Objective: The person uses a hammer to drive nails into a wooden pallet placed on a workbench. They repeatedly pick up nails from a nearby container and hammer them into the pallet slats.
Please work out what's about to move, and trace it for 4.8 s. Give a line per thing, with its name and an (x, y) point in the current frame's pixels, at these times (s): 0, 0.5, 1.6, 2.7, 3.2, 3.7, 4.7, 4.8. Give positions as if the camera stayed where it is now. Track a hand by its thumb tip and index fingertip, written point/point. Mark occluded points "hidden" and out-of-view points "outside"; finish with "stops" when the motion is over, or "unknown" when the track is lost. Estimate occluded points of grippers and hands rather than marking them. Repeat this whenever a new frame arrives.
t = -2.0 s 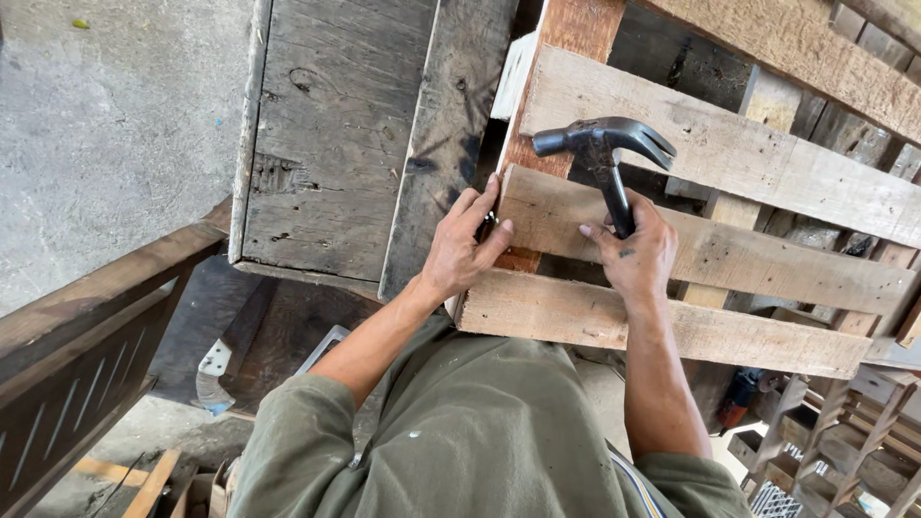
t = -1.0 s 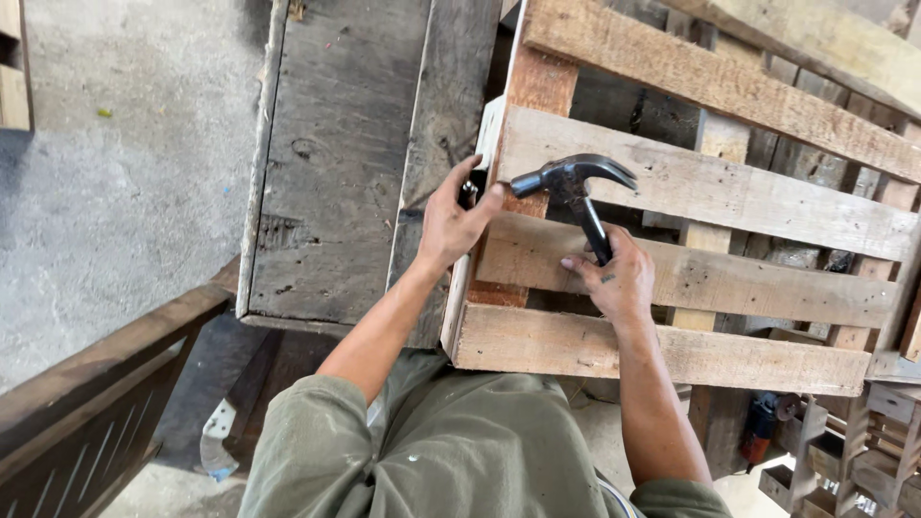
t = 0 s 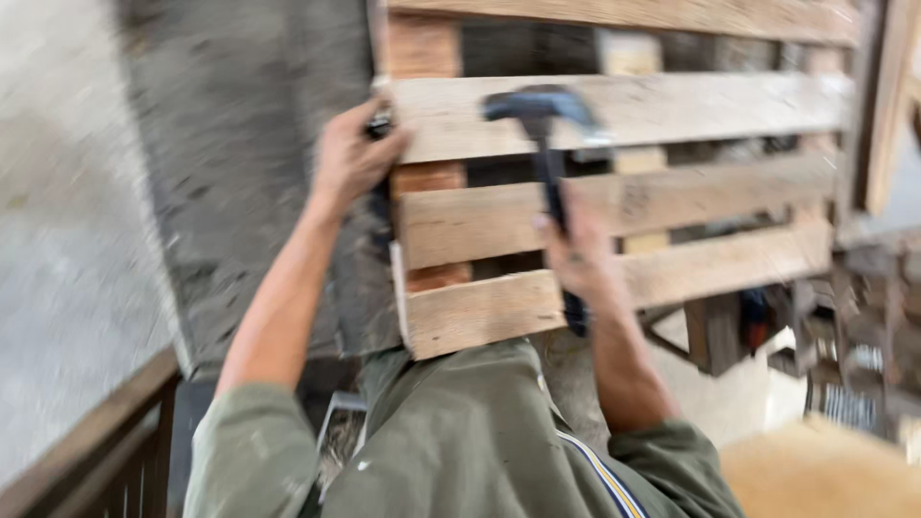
claw hammer with black handle: (547, 158) (524, 164) (523, 174) (522, 170) (520, 169) (524, 169) (504, 139) (527, 127)
handful of dark nails: (378, 124) (382, 129) (385, 147) (329, 165) (319, 149) (394, 101) (401, 110) (399, 102)
left hand: (413, 131)/(391, 97) (420, 124)/(399, 89) (425, 174)/(386, 87) (327, 160)/(327, 145) (344, 137)/(341, 136) (415, 85)/(413, 80) (421, 96)/(421, 84) (421, 98)/(421, 85)
right hand: (536, 218)/(549, 188) (533, 217)/(553, 175) (522, 219)/(540, 181) (523, 217)/(541, 181) (523, 218)/(540, 182) (523, 216)/(539, 185) (512, 180)/(512, 140) (520, 179)/(522, 135)

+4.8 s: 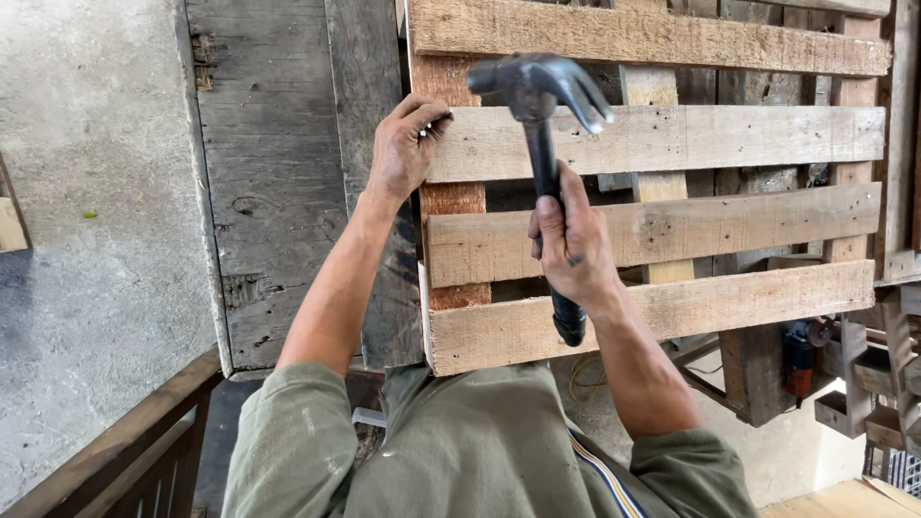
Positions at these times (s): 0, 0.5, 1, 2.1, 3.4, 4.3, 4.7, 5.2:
claw hammer with black handle: (541, 151) (600, 142) (588, 138) (803, 308) (567, 144) (522, 182) (512, 184) (499, 176)
handful of dark nails: (427, 128) (404, 173) (413, 188) (407, 187) (404, 182) (385, 237) (443, 280) (439, 257)
left hand: (448, 125)/(448, 114) (441, 166)/(395, 128) (442, 176)/(414, 154) (430, 177)/(411, 154) (430, 172)/(412, 150) (383, 230)/(384, 211) (471, 287)/(436, 222) (478, 288)/(447, 212)
right hand: (533, 199)/(537, 159) (597, 210)/(585, 166) (597, 211)/(591, 173) (610, 223)/(603, 200) (578, 215)/(569, 189) (509, 237)/(536, 216) stops

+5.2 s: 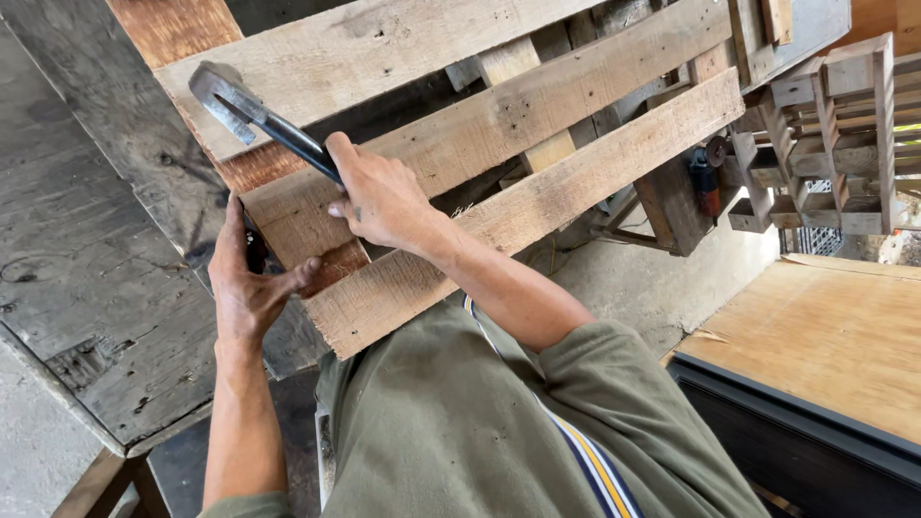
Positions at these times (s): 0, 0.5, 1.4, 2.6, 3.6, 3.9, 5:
claw hammer with black handle: (282, 132) (290, 132) (305, 144) (440, 221) (386, 220) (615, 286) (660, 230)
handful of dark nails: (256, 253) (202, 275) (261, 245) (276, 239) (256, 279) stops
left hand: (324, 268)/(239, 198) (197, 270)/(187, 260) (268, 224)/(265, 216) (286, 221)/(274, 210) (269, 257)/(230, 231) (267, 251)/(234, 224) (258, 252)/(226, 221)
right hand: (336, 207)/(347, 162) (333, 209)/(342, 163) (331, 215)/(342, 178) (432, 268)/(423, 247) (415, 261)/(424, 243) (489, 290)/(477, 271) (415, 251)/(420, 234)

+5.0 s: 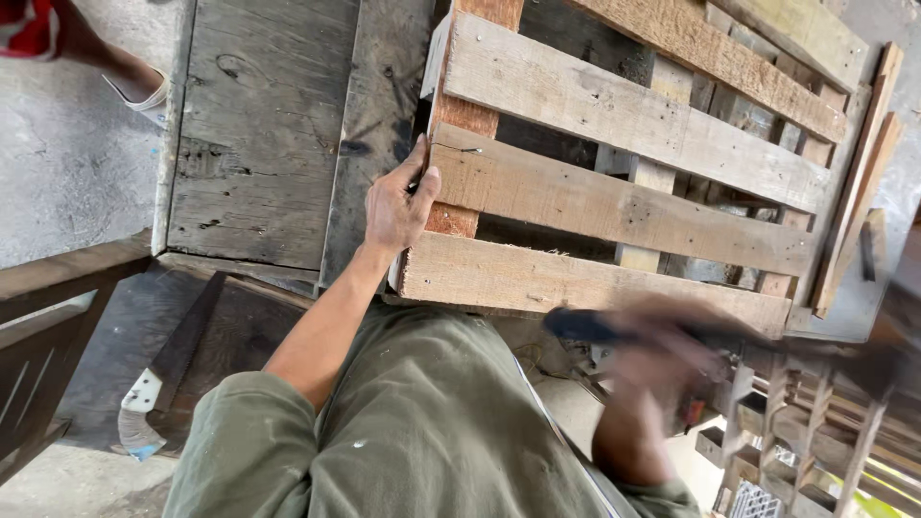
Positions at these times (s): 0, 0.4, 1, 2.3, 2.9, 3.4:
claw hammer with black handle: (763, 350) (767, 355) (534, 202) (557, 208) stops
handful of dark nails: (413, 184) (411, 179) (421, 177) (387, 172) (389, 171) (441, 176)
left hand: (437, 169)/(423, 135) (434, 170)/(423, 139) (441, 169)/(427, 134) (403, 171)/(403, 156) (412, 181)/(418, 154) (459, 175)/(469, 165)
right hand: (538, 250)/(549, 241) (568, 241)/(571, 235) (549, 243)/(555, 244) (548, 238)/(560, 242) stops

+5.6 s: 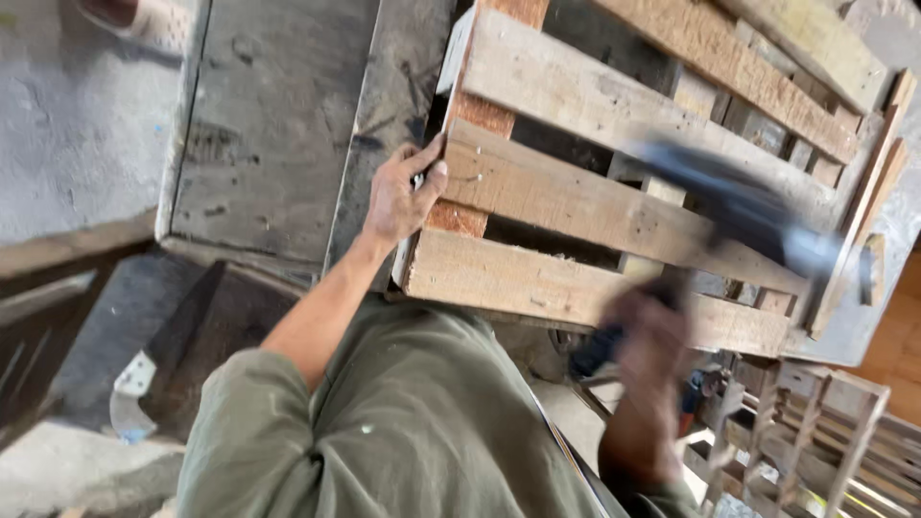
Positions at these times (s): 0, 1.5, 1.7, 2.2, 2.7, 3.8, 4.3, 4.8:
claw hammer with black handle: (705, 252) (770, 391) (527, 221) (521, 240) (520, 241) (533, 247) (542, 222) (540, 216)
handful of dark nails: (419, 178) (410, 170) (408, 159) (411, 167) (403, 81) outside outside outside
left hand: (449, 169)/(441, 140) (448, 181)/(442, 161) (445, 181)/(442, 163) (443, 174)/(431, 148) (401, 84)/(406, 64) outside outside outside
right hand: (679, 340)/(658, 281) (673, 340)/(660, 316) (537, 279)/(544, 273) (523, 272)/(538, 271) (513, 282)/(528, 261) (527, 273)/(540, 267) (542, 255)/(552, 255) (543, 249)/(551, 261)

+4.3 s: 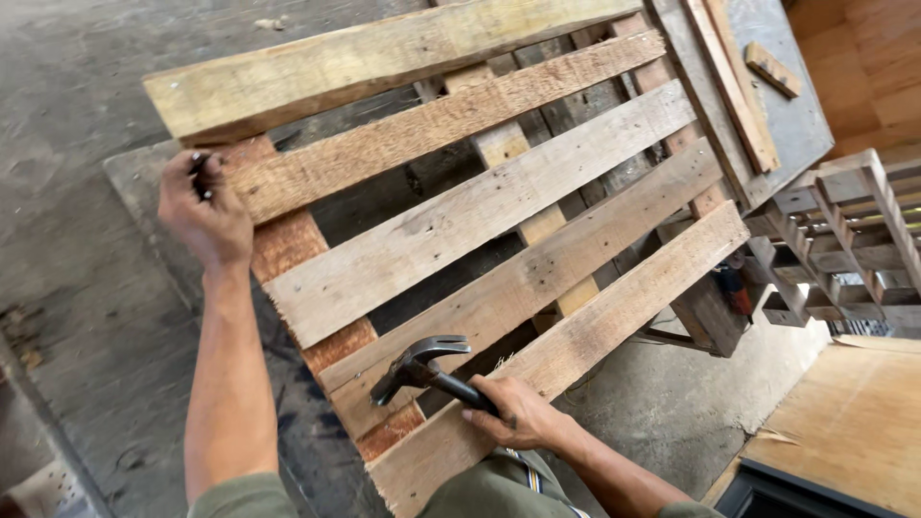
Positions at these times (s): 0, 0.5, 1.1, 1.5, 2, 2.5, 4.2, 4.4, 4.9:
claw hammer with black handle: (446, 383) (441, 376) (448, 383) (455, 386) (410, 240) (332, 177) (288, 218) (327, 152) (402, 272)
handful of dark nails: (200, 180) (201, 191) (214, 205) (222, 203) (236, 212) (239, 206) (206, 227) (202, 235) hidden
left hand: (208, 156)/(204, 160) (210, 162)/(210, 170) (219, 182)/(221, 182) (230, 180)/(228, 177) (255, 186)/(252, 181) (253, 189)/(251, 178) (215, 218)/(204, 207) (206, 217)/(206, 210) (158, 282)/(196, 276)
right hand: (466, 415)/(476, 400) (463, 409)/(480, 404) (463, 412)/(473, 410) (472, 411)/(475, 409) (431, 299)/(412, 271) (339, 232)/(336, 182) (332, 257)/(308, 201) (353, 236)/(345, 171) (418, 313)/(412, 264)

